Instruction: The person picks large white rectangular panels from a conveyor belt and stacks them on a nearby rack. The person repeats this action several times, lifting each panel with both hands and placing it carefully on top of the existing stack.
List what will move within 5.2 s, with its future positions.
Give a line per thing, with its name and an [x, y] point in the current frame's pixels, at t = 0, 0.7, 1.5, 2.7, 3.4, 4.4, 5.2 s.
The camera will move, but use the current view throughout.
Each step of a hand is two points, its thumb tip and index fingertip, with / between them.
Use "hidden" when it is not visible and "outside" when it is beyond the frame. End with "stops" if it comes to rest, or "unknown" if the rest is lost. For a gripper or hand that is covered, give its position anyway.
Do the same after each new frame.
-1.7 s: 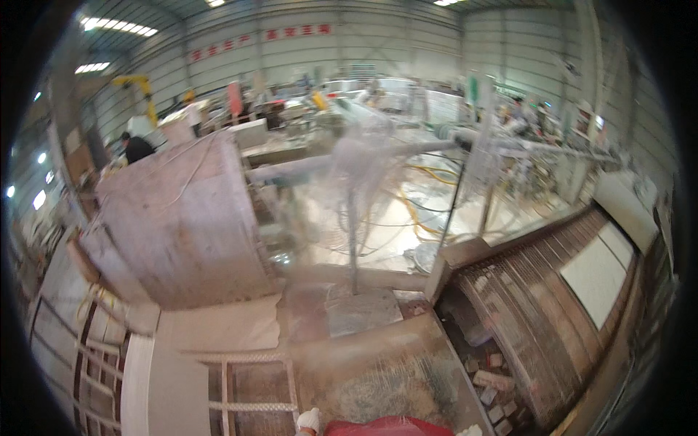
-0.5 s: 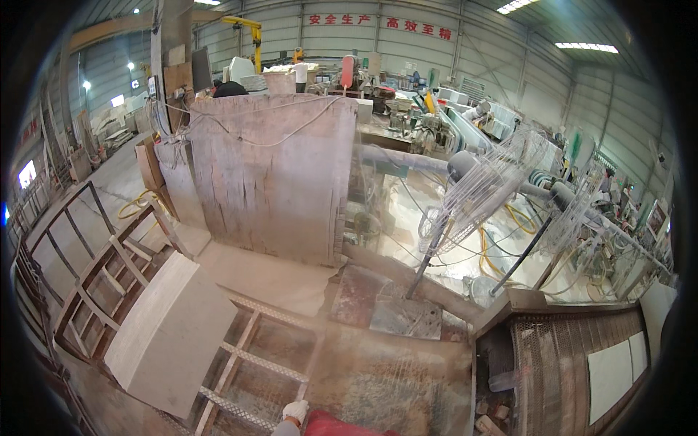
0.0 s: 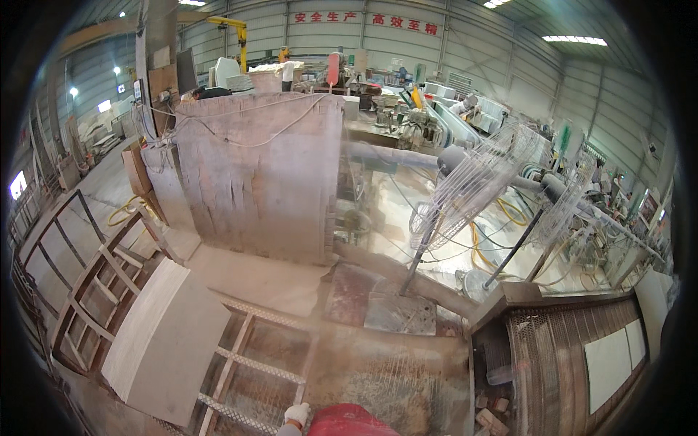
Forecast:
left hand: [306, 405]/[308, 409] [310, 407]/[312, 411] [313, 406]/[317, 413] [316, 411]/[317, 417] [323, 409]/[323, 415] [328, 411]/[327, 414] [324, 398]/[325, 402]
right hand: [449, 435]/outside [448, 433]/outside [449, 432]/[448, 435] outside outside outside outside

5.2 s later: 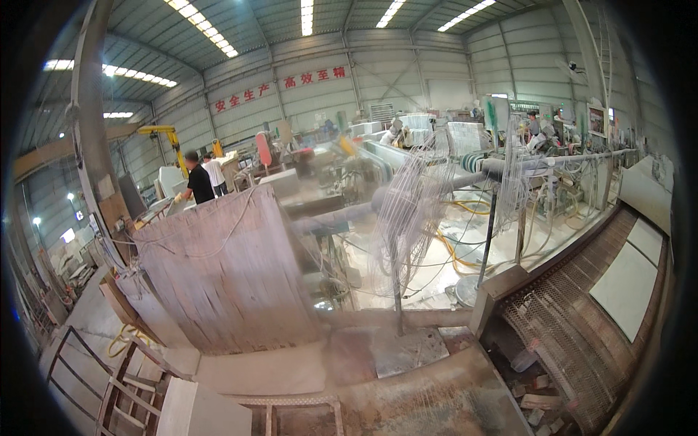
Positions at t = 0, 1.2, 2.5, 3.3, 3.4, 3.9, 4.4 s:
left hand: outside outside outside outside outside outside [392, 435]/outside

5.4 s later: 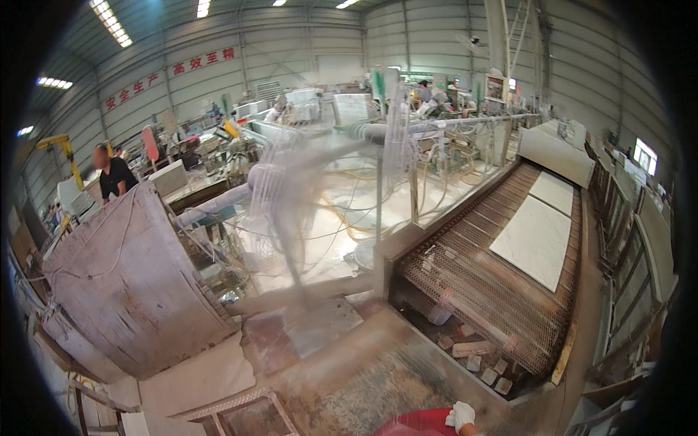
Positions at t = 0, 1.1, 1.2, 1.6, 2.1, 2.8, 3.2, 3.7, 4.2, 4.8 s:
right hand: [458, 404]/[458, 408] [458, 397]/[461, 403] [457, 397]/[461, 403] [456, 394]/[459, 402] [451, 394]/[454, 400] [451, 393]/[452, 399] [450, 393]/[451, 398] [448, 393]/[449, 399] [452, 396]/[454, 403] [453, 399]/[456, 407]

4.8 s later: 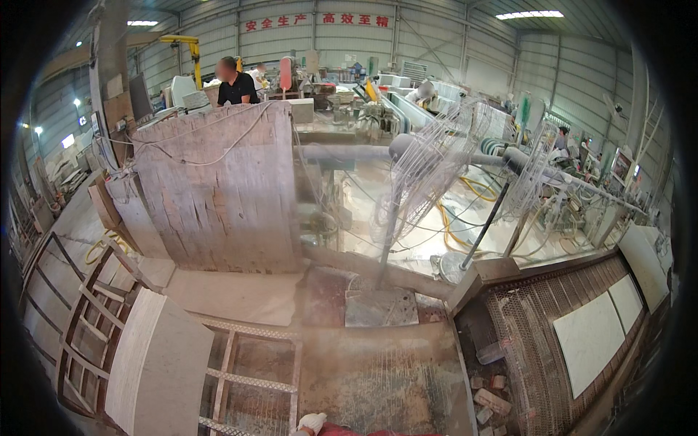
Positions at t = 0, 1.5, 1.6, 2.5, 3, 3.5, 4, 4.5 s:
left hand: [326, 416]/[325, 420] [320, 415]/[318, 421] [319, 416]/[317, 422] [320, 416]/[319, 420] [316, 407]/[319, 409] [319, 405]/[310, 401] [310, 410]/[298, 398] [320, 406]/[316, 406]
right hand: [449, 435]/outside [443, 416]/[443, 423] [443, 416]/[442, 423] [444, 425]/[444, 430] [440, 427]/[438, 431] outside outside outside

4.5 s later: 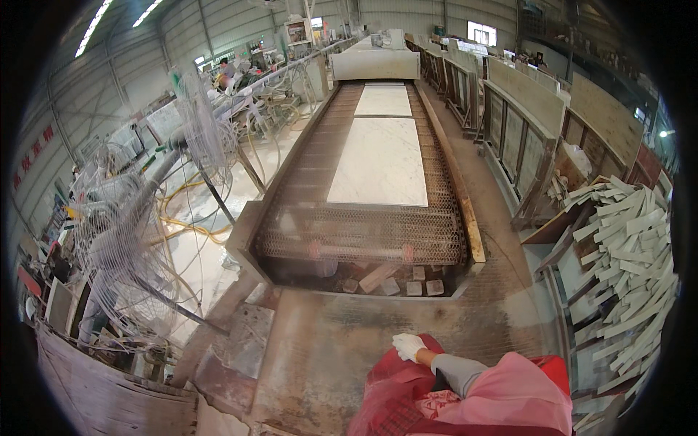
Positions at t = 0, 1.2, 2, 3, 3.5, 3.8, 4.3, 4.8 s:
left hand: [332, 430]/[334, 431] [333, 428]/[335, 426] [334, 435]/outside [315, 423]/[321, 421] [308, 280]/[308, 278] [324, 215]/[317, 214] [343, 211]/[332, 215] [326, 216]/[318, 224]
right hand: [395, 346]/[394, 350] [394, 335]/[394, 339] [389, 337]/[390, 341] [379, 312]/[378, 311] [415, 215]/[421, 213] [417, 213]/[427, 211] [419, 218]/[436, 216] [428, 217]/[429, 222]

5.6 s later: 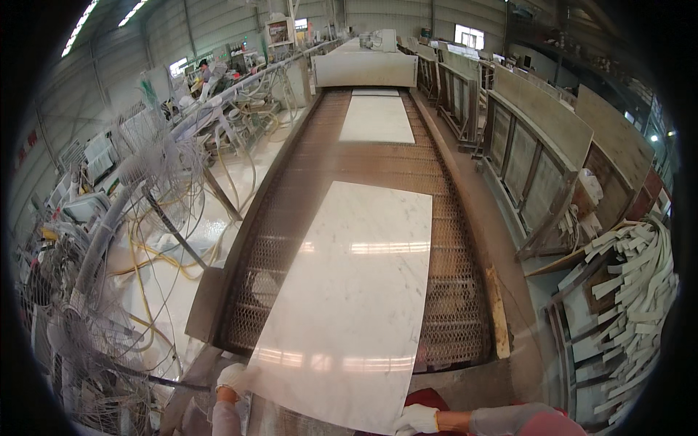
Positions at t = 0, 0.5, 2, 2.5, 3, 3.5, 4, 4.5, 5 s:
large white marble panel: [354, 294] [338, 324] [337, 301] [344, 347] outside outside hidden hidden hidden
left hand: [258, 370]/[246, 375] [218, 377]/[222, 378] [223, 404]/[238, 400] outside unknown
right hand: [395, 432]/[393, 430] outside [337, 182]/[349, 191] [328, 126]/[328, 139] [260, 175]/[254, 207] [189, 414]/[183, 399] outside outside unknown

